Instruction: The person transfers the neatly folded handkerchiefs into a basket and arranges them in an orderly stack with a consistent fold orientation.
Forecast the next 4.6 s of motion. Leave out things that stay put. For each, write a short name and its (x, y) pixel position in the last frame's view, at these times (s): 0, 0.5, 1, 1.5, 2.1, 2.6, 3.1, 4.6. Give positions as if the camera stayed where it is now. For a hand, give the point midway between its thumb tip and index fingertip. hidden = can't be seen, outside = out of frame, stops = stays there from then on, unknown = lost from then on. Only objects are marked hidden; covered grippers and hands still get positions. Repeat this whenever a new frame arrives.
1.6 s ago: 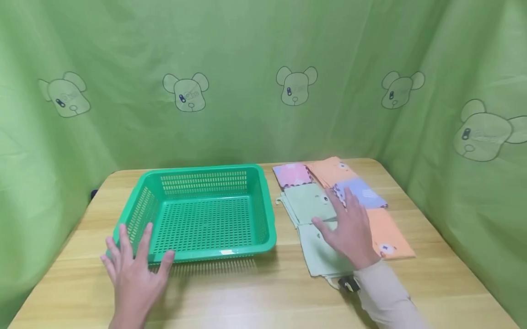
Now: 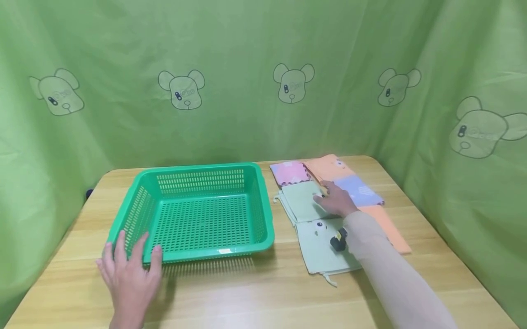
folded light green handkerchief: (306, 201) (306, 201) (305, 202) (305, 199) (303, 198) (304, 194) (303, 189) (295, 178)
right hand: (330, 188) (332, 191) (333, 194) (333, 189) (330, 184) (327, 177) (327, 173) (322, 162)

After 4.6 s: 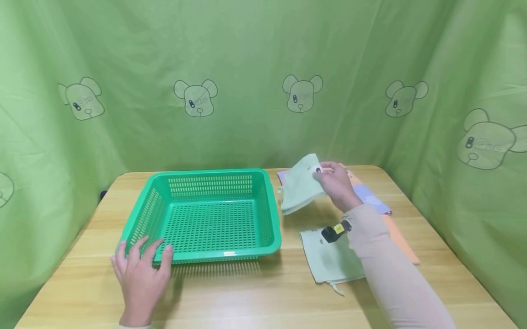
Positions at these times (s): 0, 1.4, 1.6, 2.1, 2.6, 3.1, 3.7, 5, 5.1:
folded light green handkerchief: (301, 184) (293, 171) (291, 171) (284, 171) (276, 172) (269, 171) (256, 174) (248, 186) (247, 186)
right hand: (328, 169) (321, 156) (319, 156) (311, 157) (302, 157) (295, 155) (282, 159) (272, 168) (271, 168)

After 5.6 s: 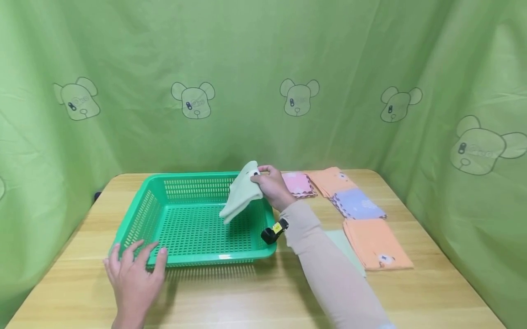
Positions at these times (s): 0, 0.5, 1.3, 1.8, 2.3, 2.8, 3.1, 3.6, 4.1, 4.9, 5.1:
folded light green handkerchief: (242, 192) (239, 195) (233, 197) (228, 198) (218, 196) (217, 200) (218, 201) (219, 204) (217, 210) (216, 213) (216, 214)
right hand: (266, 174) (263, 177) (258, 180) (252, 180) (243, 178) (241, 183) (242, 183) (241, 185) (239, 192) (245, 201) (245, 203)

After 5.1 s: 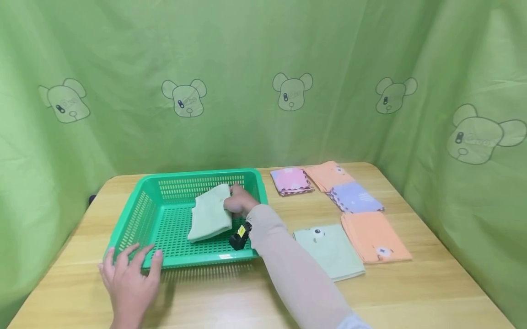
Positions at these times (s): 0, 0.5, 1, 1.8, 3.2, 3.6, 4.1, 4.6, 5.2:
right hand: (240, 201) (240, 210) (241, 209) (243, 202) (238, 189) (243, 183) (250, 176) (272, 169) (303, 169)

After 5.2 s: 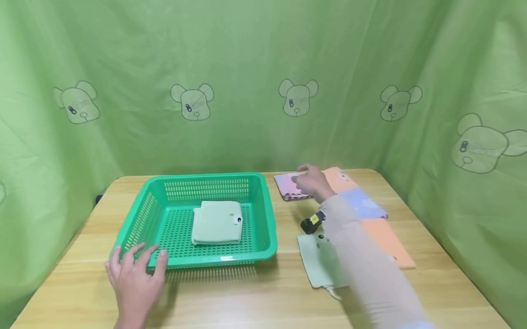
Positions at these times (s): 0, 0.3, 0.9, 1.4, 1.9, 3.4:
right hand: (307, 174) (324, 174) (352, 181) (369, 188) (382, 195) (384, 207)

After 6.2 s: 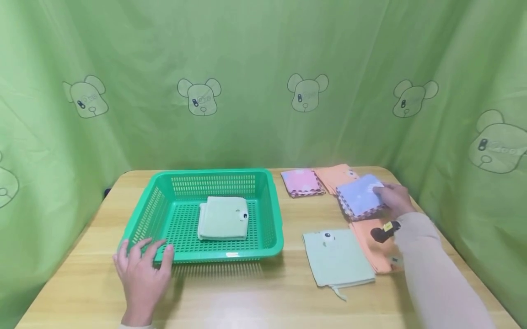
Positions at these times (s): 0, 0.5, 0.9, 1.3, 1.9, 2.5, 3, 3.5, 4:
folded blue handkerchief with scalloped edge: hidden (361, 195) (360, 196) (360, 193) (360, 191) (358, 188) (354, 186) (350, 185) (344, 184)

